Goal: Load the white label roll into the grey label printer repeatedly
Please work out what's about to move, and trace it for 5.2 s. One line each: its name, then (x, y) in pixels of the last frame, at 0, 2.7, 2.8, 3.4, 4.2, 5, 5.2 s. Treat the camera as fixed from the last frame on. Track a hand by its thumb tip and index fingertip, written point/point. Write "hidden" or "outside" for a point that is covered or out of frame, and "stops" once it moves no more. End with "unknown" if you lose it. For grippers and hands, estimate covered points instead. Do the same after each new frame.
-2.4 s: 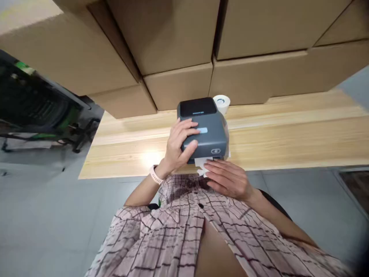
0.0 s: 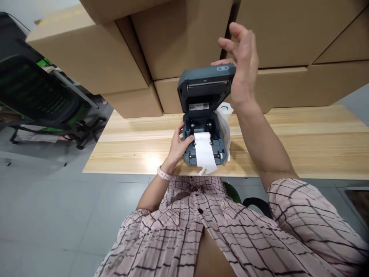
grey label printer: (204, 123) (200, 118) (199, 111) (196, 115) (197, 112) (198, 113) (201, 115)
large white label roll: (225, 112) hidden (207, 123) (199, 131) (201, 129) stops
left hand: (194, 135)/(186, 123) (186, 136)/(184, 116) (186, 137)/(183, 116) (186, 136)/(185, 118) (187, 134)/(185, 120) (197, 148)/(197, 134) (205, 166)/(209, 156)

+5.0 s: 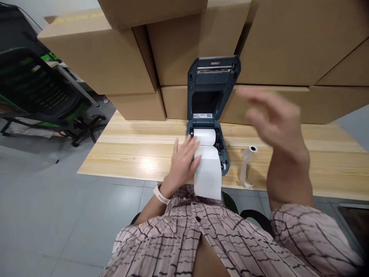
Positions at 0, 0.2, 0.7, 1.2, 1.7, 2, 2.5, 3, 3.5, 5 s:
grey label printer: (206, 123) (206, 123) (207, 143) (207, 144) (208, 143) (208, 144) (207, 143) (209, 143) (210, 127) (206, 123)
large white label roll: (205, 137) (205, 137) (205, 137) (205, 137) (205, 137) (205, 137) (205, 137) (205, 137) (205, 137) (252, 117)
left hand: (200, 157)/(201, 142) (208, 176)/(212, 166) (180, 154)/(171, 138) (200, 155)/(181, 136) (196, 168)/(183, 149) (206, 188)/(201, 194) (209, 193)/(201, 207) (191, 170)/(186, 150) (188, 126)/(185, 115) (193, 142)/(187, 122)
right hand: (245, 110)/(242, 86) (247, 47)/(238, 43) (226, 158)/(222, 148) (221, 163)/(231, 141) (223, 164)/(226, 144) (213, 166)/(209, 152) (209, 161)/(207, 156) (230, 174)/(232, 151) (230, 114)/(254, 82) (250, 113)/(253, 92)

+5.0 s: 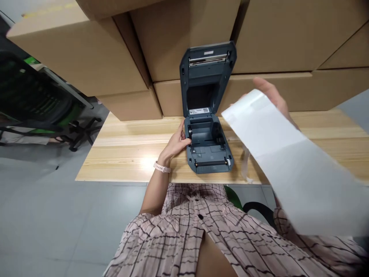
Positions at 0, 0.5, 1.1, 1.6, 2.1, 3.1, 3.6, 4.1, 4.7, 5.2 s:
grey label printer: (204, 119) (204, 119) (205, 118) (205, 118) (205, 119) (205, 119) (205, 119) (205, 120) (207, 120) (208, 130)
large white label roll: (254, 109) (236, 115) (234, 122) stops
small white label roll: (253, 145) (253, 145) (253, 146) (238, 148) (202, 143) stops
left hand: (192, 140)/(185, 119) (192, 140)/(185, 118) (192, 141)/(192, 120) (190, 142)/(194, 120) (190, 142)/(191, 120) (196, 138)/(188, 119) (190, 131)/(189, 122) (192, 140)/(194, 139) (218, 188)/(215, 152) (216, 194)/(218, 166)
right hand: (251, 105)/(252, 81) (230, 122)/(235, 99) (253, 151)/(249, 136) (239, 156)/(225, 141) (201, 150)/(192, 140) (206, 183)/(196, 169) (207, 184)/(198, 171) (232, 145)/(222, 136) (212, 143)/(205, 137) unknown

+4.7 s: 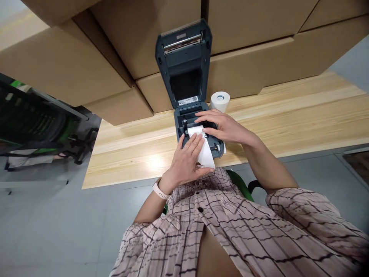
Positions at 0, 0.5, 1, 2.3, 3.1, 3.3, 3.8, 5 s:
grey label printer: (193, 108) (195, 117) (198, 128) (196, 128) (194, 108) stops
small white label roll: (195, 131) (195, 131) (195, 131) (195, 131) (195, 131) (195, 131) (196, 131) (237, 129)
left hand: (214, 172)/(207, 138) (213, 177)/(209, 151) (169, 146)/(159, 128) (200, 166)/(202, 166) (185, 129)/(177, 119) (186, 130)/(177, 120) (184, 133)/(176, 112) (183, 133)/(176, 111)

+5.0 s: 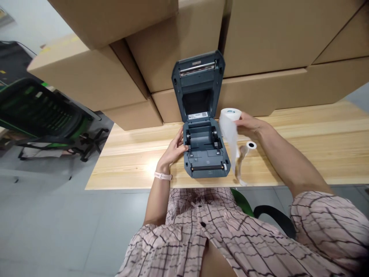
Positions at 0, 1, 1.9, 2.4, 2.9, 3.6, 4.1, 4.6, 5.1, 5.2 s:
grey label printer: (202, 123) (200, 124) (201, 125) (201, 125) (205, 127) (205, 145) (205, 145) (205, 147) stops
large white label roll: (230, 120) (201, 140) stops
left hand: (190, 147)/(186, 125) (190, 147)/(186, 125) (191, 146)/(186, 126) (215, 183)/(219, 162) (198, 189)/(206, 179) (192, 160)/(186, 143) (199, 188)/(196, 193) (211, 196)/(200, 199) (185, 182)/(185, 186) (184, 179)/(183, 175)
right hand: (228, 125)/(221, 118) (195, 150)/(196, 138) (202, 185)/(195, 166) (225, 153)/(219, 151) (245, 80)/(211, 82) (218, 161)/(227, 139) (221, 161)/(212, 151) (218, 164)/(207, 153) (206, 170)/(204, 157) (206, 171)/(204, 157)

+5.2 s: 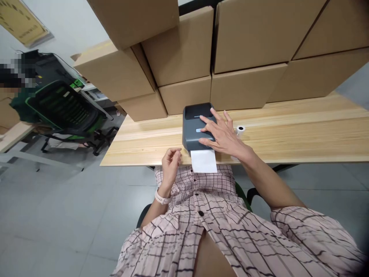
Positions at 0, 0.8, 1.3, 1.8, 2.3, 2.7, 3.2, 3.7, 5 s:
grey label printer: (198, 127) (200, 125) (197, 109) (201, 110) stops
large white label roll: (199, 124) (199, 124) (199, 124) (199, 124) (198, 123) (230, 101) (218, 109) stops
small white label roll: (240, 130) (240, 130) (240, 130) (240, 130) (240, 130) (240, 130) (240, 130) (243, 128) (201, 130)
left hand: (181, 150)/(181, 150) (181, 144)/(181, 132) (183, 118)/(180, 113) (190, 128)/(186, 118) (187, 129)/(190, 120) (187, 130)/(191, 120) (187, 130)/(190, 119) (187, 130)/(189, 119) (193, 126)/(190, 119)
right hand: (198, 141)/(199, 134) (218, 149)/(218, 128) (203, 84)/(216, 51) (192, 110)/(190, 88) (199, 130)/(185, 106) (223, 106)/(227, 76) (230, 109)/(235, 93) (233, 132)/(229, 128) (198, 150)/(193, 141)

